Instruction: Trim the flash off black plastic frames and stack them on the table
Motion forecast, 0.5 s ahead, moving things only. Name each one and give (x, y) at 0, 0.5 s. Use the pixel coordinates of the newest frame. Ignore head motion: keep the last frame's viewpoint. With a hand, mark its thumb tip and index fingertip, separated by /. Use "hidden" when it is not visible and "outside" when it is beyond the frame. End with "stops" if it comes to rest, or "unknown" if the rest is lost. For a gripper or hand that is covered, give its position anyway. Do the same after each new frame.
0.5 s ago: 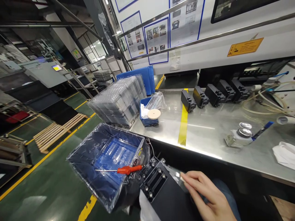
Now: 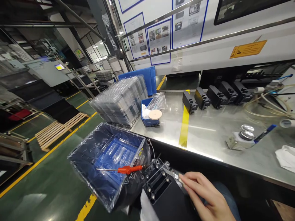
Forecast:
metal trimming knife: (174, 176) (187, 177)
left hand: (154, 183)/(161, 178) (158, 189)/(159, 173)

